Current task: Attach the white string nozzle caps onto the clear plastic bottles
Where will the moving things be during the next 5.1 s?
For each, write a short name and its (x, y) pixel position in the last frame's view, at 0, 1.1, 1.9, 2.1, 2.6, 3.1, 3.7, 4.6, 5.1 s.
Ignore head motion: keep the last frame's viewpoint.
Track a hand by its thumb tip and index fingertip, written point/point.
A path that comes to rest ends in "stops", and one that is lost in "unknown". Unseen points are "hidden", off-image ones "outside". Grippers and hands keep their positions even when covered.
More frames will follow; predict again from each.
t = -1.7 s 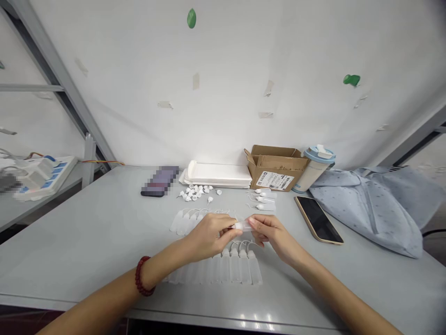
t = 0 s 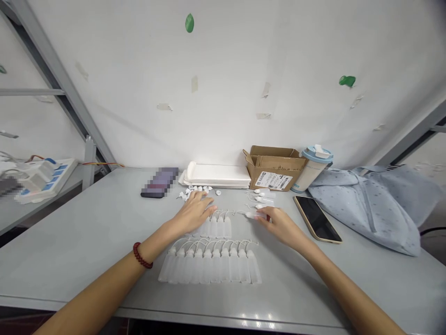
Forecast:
clear plastic bottle: (259, 216) (269, 209) (274, 211) stops
clear plastic bottle: (228, 228) (228, 228) (240, 221) (244, 219) (237, 223) (241, 231) (243, 229) stops
white string nozzle cap: (249, 215) (261, 203) (265, 211) stops
white string nozzle cap: hidden hidden (215, 203) (219, 205) (228, 210) (233, 223) stops
left hand: (215, 206)/(214, 204) (217, 202)/(216, 207) (217, 204)/(218, 206) (221, 207)/(220, 207) (230, 210)/(232, 211) (235, 224)/(236, 225) (236, 222)/(233, 234) (237, 224)/(239, 221) (237, 223)/(236, 230)
right hand: (256, 215)/(256, 220) (264, 209)/(262, 204) (241, 227)/(236, 229) (243, 224)/(239, 221) (242, 239)/(240, 240) (249, 239)/(248, 241) (248, 233)/(249, 236) (248, 225)/(250, 228) (248, 225)/(252, 229)

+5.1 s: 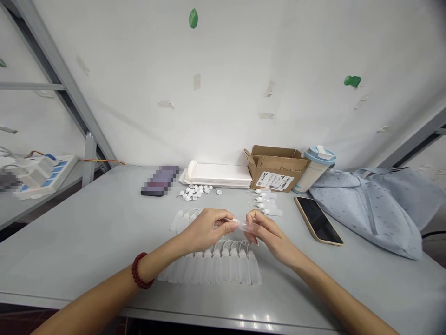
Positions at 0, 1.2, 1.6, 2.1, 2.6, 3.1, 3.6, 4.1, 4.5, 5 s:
clear plastic bottle: (246, 227) (246, 228) (250, 232) (251, 231) (247, 227) (249, 232) (247, 222) (278, 204) (277, 215) (273, 215)
white string nozzle cap: (236, 222) (236, 225) (239, 229) (238, 227) (237, 224) (238, 230) (238, 221) (268, 200) (264, 214) (263, 214)
left hand: (238, 223)/(237, 231) (239, 222)/(232, 239) (241, 230)/(232, 245) (239, 219)/(234, 240) (239, 223)/(231, 241) (240, 234)/(219, 243) (234, 216)/(231, 231) (190, 196)/(193, 199) (186, 200)/(192, 203) (186, 202)/(191, 204)
right hand: (249, 225)/(253, 230) (248, 224)/(249, 226) (249, 221)/(250, 227) (242, 231)/(247, 227) (244, 229)/(239, 230) (246, 223)/(256, 242) (245, 219)/(242, 227) (272, 201)/(267, 199) (277, 216)/(271, 213) (263, 213)/(259, 210)

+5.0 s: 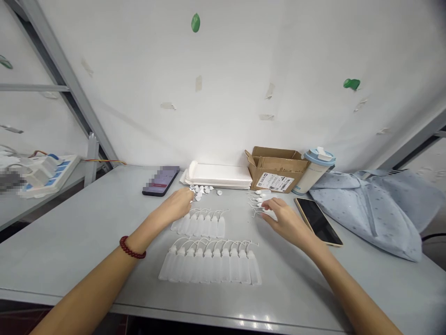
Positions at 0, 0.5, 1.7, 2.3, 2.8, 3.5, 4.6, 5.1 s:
clear plastic bottle: (222, 228) (222, 226) (238, 222) (242, 229) (245, 229) (246, 230) (244, 221) (245, 220)
white string nozzle cap: hidden (209, 201) (227, 209) (232, 220) (234, 220) (235, 222) (231, 218) (233, 219)
left hand: (187, 202)/(192, 204) (208, 204)/(213, 202) (228, 211)/(228, 207) (235, 220)/(234, 219) (236, 221)/(234, 220) (238, 220)/(233, 233) (237, 219)/(231, 229) (237, 215)/(235, 231)
right hand: (263, 214)/(260, 210) (233, 237)/(221, 231) (242, 235)/(238, 237) (252, 235)/(255, 235) (249, 226)/(252, 228) (249, 225)/(251, 227) (247, 225)/(244, 217) (247, 223)/(243, 218)

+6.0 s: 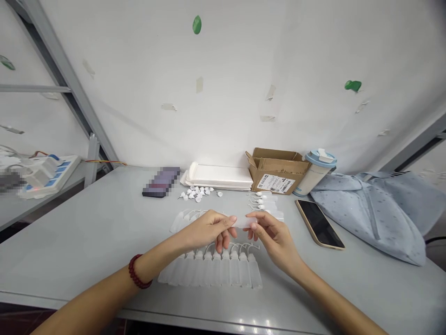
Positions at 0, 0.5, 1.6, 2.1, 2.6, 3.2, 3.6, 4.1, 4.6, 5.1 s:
clear plastic bottle: (246, 222) (244, 223) (246, 227) (247, 225) (251, 226) (273, 200) (277, 204) (271, 208) stops
clear plastic bottle: (214, 231) (214, 231) (214, 231) (214, 231) (214, 231) (214, 231) (214, 231) (214, 231) (214, 231) (230, 230)
white string nozzle cap: (235, 221) (234, 222) (237, 226) (237, 225) (242, 230) (263, 200) (265, 206) (264, 206) stops
white string nozzle cap: hidden hidden hidden hidden hidden hidden hidden hidden (213, 215) (223, 220)
left hand: (239, 216)/(235, 239) (239, 225)/(233, 238) (241, 226)/(233, 241) (241, 224)/(233, 242) (227, 226)/(231, 236) (197, 193)/(204, 195) (197, 199)/(204, 201) (197, 202)/(204, 203) (216, 219)/(216, 217) (226, 223)/(223, 221)
right hand: (251, 223)/(245, 220) (251, 219)/(245, 223) (249, 222)/(243, 229) (249, 223)/(242, 225) (251, 214)/(250, 232) (273, 195)/(273, 194) (271, 197)/(273, 197) (259, 206)/(256, 203) (239, 231)/(227, 226) (235, 237)/(225, 233)

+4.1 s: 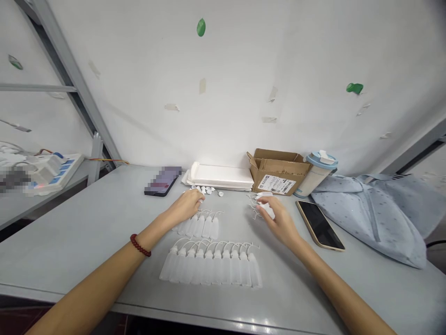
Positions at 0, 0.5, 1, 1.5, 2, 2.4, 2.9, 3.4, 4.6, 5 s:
clear plastic bottle: (215, 228) (215, 228) (230, 229) (247, 217) (246, 217) (245, 220) (241, 224) (243, 226) (244, 229) (243, 229)
white string nozzle cap: hidden (214, 214) (224, 219) (225, 218) (226, 229) (229, 227) (232, 216) (234, 218) (235, 223) (235, 224)
left hand: (198, 201)/(205, 202) (217, 218)/(216, 217) (227, 222)/(223, 221) (228, 220)/(227, 218) (228, 229)/(230, 227) (229, 227)/(231, 228) (233, 215)/(233, 216) (236, 218)/(235, 217) (236, 225)/(239, 227) (238, 220)/(231, 232)
right hand: (260, 206)/(256, 203) (239, 231)/(228, 226) (236, 236)/(225, 233) (248, 220)/(243, 222) (247, 221)/(245, 222) (245, 223)/(244, 225) (242, 227)/(242, 230) (243, 226)/(245, 229) (245, 222)/(248, 228) (243, 226)/(245, 228)

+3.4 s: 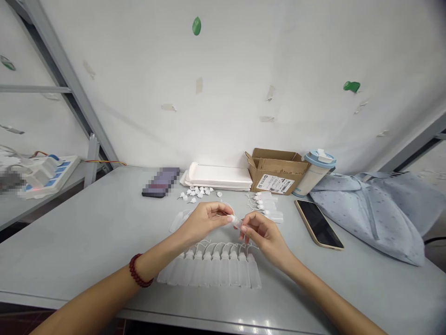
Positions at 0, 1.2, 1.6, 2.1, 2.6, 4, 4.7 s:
clear plastic bottle: (242, 226) (243, 230) (242, 230) (243, 227) (246, 223) (274, 200) (267, 196)
white string nozzle cap: (233, 219) (234, 223) (234, 224) (233, 222) (235, 219) (264, 198) (257, 197)
left hand: (234, 218)/(233, 217) (234, 225)/(238, 227) (236, 220)/(229, 233) (235, 224)/(233, 231) (237, 216)/(232, 233) (195, 194)/(199, 196) (201, 200)/(206, 198)
right hand: (241, 226)/(244, 229) (243, 222)/(247, 228) (242, 226)/(243, 228) (242, 228)/(240, 238) (246, 227)/(238, 222) (273, 199)/(269, 196) (237, 220)/(229, 215)

